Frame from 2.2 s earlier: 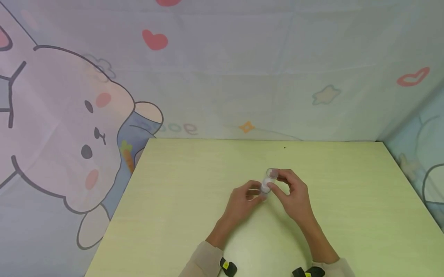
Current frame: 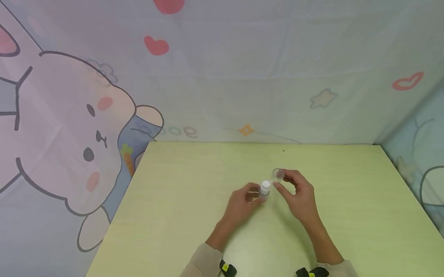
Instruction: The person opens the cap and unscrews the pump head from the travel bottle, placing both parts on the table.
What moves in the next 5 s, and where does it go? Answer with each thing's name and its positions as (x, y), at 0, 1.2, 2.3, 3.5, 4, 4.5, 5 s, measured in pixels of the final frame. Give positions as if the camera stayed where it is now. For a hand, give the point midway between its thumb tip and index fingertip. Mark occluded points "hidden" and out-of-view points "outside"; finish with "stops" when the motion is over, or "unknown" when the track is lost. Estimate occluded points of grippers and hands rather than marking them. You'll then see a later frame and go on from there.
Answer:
clear plastic cap: (277, 175) (279, 178) (279, 180) (279, 183) (278, 184) (278, 186) (276, 187)
right hand: (272, 176) (274, 178) (273, 179) (273, 182) (272, 184) stops

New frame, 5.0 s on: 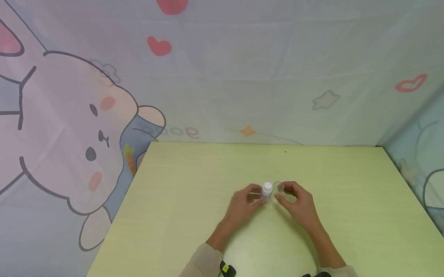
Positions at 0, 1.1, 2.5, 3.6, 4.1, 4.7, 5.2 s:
clear plastic cap: (277, 189) (279, 190) (279, 192) (277, 196) stops

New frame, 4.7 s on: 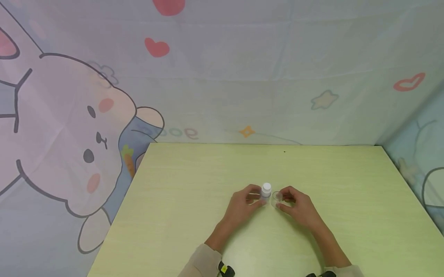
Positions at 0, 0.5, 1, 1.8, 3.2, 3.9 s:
right hand: (273, 196) (273, 196) (273, 196) (272, 191) (264, 188) (262, 187)

